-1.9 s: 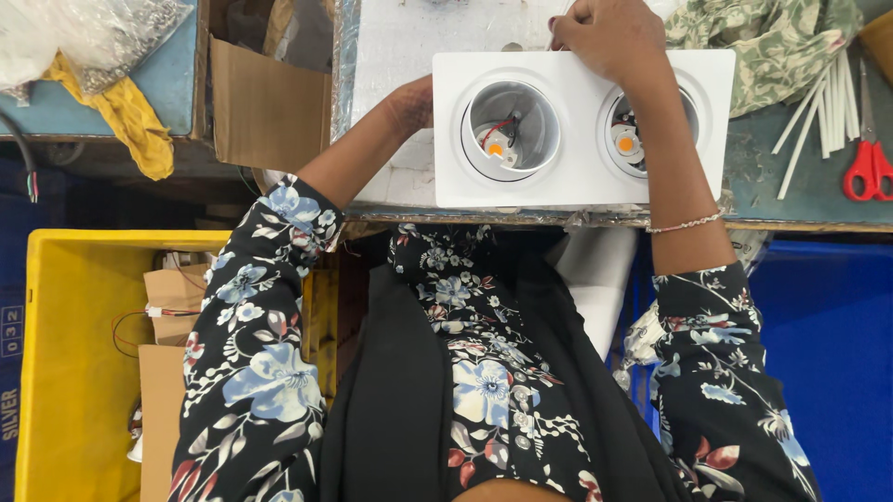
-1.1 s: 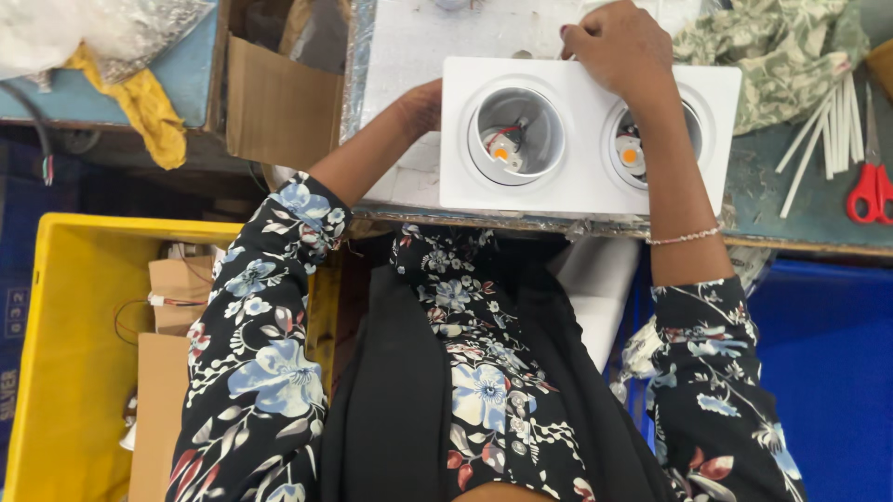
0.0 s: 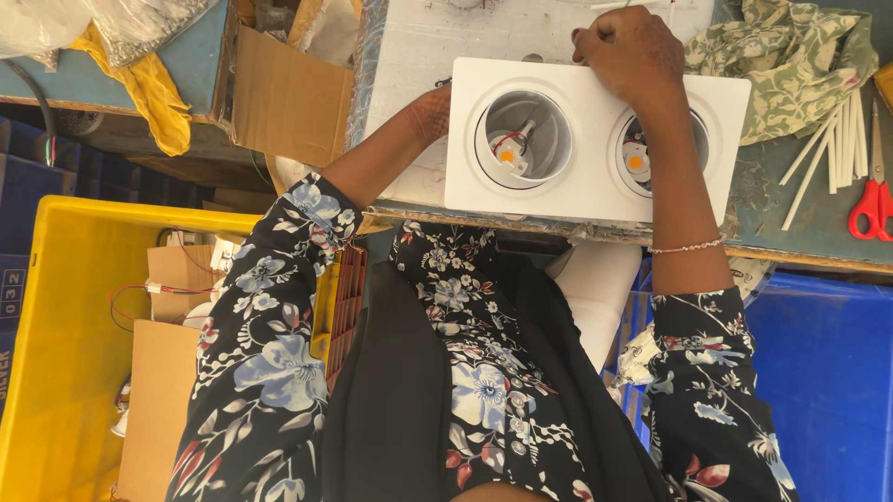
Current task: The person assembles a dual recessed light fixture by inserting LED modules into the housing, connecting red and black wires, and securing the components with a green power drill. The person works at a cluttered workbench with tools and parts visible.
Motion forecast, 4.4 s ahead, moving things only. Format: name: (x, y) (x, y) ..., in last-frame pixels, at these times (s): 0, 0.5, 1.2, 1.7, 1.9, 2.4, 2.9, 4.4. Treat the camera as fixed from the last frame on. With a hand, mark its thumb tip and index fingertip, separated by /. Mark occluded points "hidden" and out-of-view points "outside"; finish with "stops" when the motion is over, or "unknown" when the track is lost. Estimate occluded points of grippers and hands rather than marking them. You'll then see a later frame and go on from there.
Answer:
left hand: (508, 71)/(540, 79) (504, 79)/(472, 17) (501, 133)/(456, 81) (520, 109)/(521, 108) (517, 107)/(522, 109) (513, 110)/(516, 113) (529, 106)/(525, 111) (506, 123)/(518, 120)
right hand: (577, 35)/(580, 58) (585, 22)/(587, 66) (574, 66)/(594, 57) (538, 135)/(543, 124) (538, 133)/(544, 123) (539, 143)/(543, 127) (539, 137)/(541, 121) (555, 138)/(543, 131)

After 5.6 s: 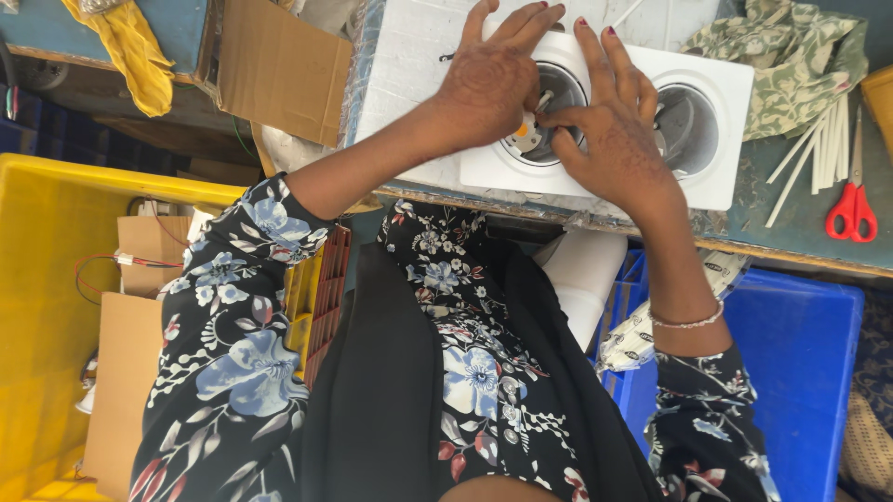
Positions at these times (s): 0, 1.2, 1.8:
left hand: (521, 98)/(528, 108) (522, 35)/(519, 27) (546, 92)/(541, 87)
right hand: (559, 140)/(546, 130) (556, 129)/(550, 115) (554, 121)/(563, 99)

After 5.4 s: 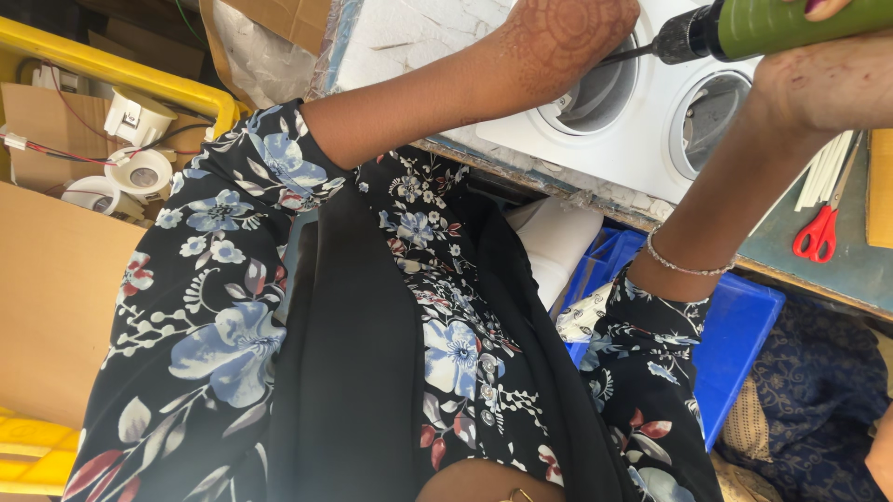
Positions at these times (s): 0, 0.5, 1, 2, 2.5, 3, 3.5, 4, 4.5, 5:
green power drill: hidden (797, 16) (784, 15) outside outside outside outside outside stops
left hand: (605, 44)/(595, 49) (605, 43)/(598, 47) (610, 39)/(603, 44) (543, 57)/(547, 66) (548, 62)/(553, 73) (554, 61)/(550, 71) (566, 47)/(568, 62) (564, 41)/(557, 57) (561, 45)/(549, 63) (564, 44)/(545, 63)

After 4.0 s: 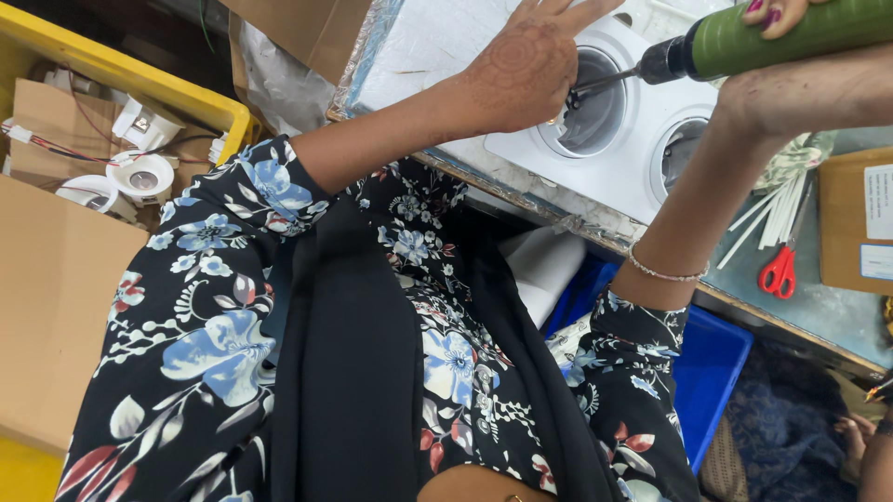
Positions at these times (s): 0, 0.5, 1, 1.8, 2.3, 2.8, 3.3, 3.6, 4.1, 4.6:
green power drill: (779, 33) (776, 31) (774, 32) (760, 22) (739, 17) (754, 11) outside (780, 9) (784, 13) (786, 4)
left hand: (558, 71)/(551, 84) (555, 74)/(544, 89) (558, 73)/(541, 89) (563, 75)/(549, 91) (561, 76)/(550, 90) (560, 76)/(551, 83) (562, 73)/(550, 81) (557, 74)/(566, 73) (566, 80)/(563, 92) (565, 89)/(547, 96)
right hand: (892, 83)/outside outside/(819, 1) outside/(814, 5) (892, 80)/outside (874, 49)/outside outside outside outside outside outside

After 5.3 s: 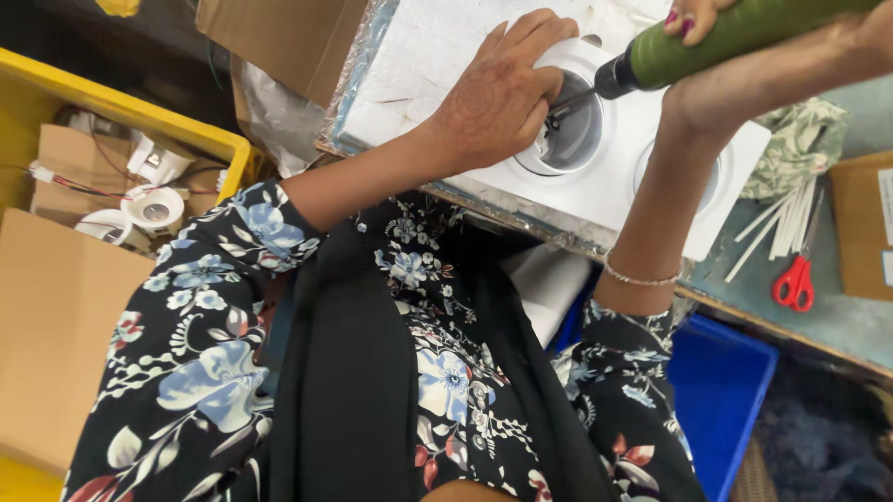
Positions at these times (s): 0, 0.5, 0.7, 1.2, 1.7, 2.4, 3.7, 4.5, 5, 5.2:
green power drill: (723, 31) (763, 48) (755, 44) (729, 43) (736, 36) (736, 36) (704, 36) (719, 29) (723, 29) (735, 47)
small black clip: (553, 121) (549, 124) (548, 122) (551, 121) (548, 122) (547, 122) (542, 129) (543, 129) (545, 128) (547, 139)
left hand: (538, 102)/(527, 109) (530, 99)/(516, 113) (534, 97)/(515, 114) (538, 93)/(524, 110) (535, 91)/(517, 112) (537, 94)/(522, 109) (530, 106)/(523, 108) (534, 101)/(522, 110) (532, 108)/(526, 116) (524, 118)/(555, 89)
right hand: (883, 38)/outside outside/(787, 13) outside/(775, 6) (859, 61)/outside (864, 30)/outside (880, 41)/outside (853, 46)/outside (858, 20)/outside outside outside/(751, 6)

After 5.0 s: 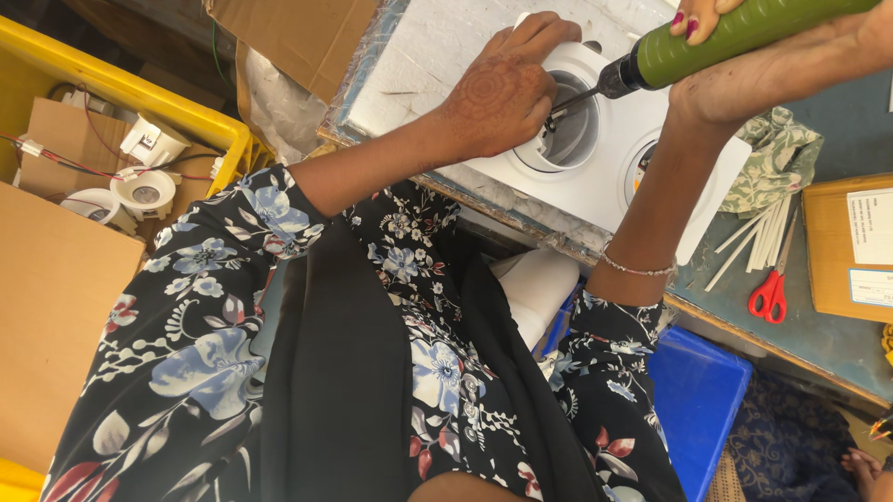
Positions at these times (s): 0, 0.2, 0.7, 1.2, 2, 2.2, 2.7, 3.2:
white dual recessed light fixture: (611, 145) (614, 160) (620, 172) (644, 165) (619, 194) (614, 212) outside outside
green power drill: (728, 35) (739, 52) (738, 65) (755, 91) hidden hidden hidden outside
small black clip: (550, 123) (551, 133) (553, 143) hidden hidden hidden hidden hidden
left hand: (539, 102)/(532, 111) (530, 111)/(562, 83) (525, 128)/(544, 62) (563, 138)/(557, 72) (530, 101)/(540, 90) (493, 40)/(523, 49) (569, 118)/(569, 131) (587, 128)/(592, 139)
right hand: outside outside/(756, 11) (860, 98)/(756, 8) (817, 120)/(829, 103) (696, 253)/(688, 242) (705, 298)/(700, 287) outside outside

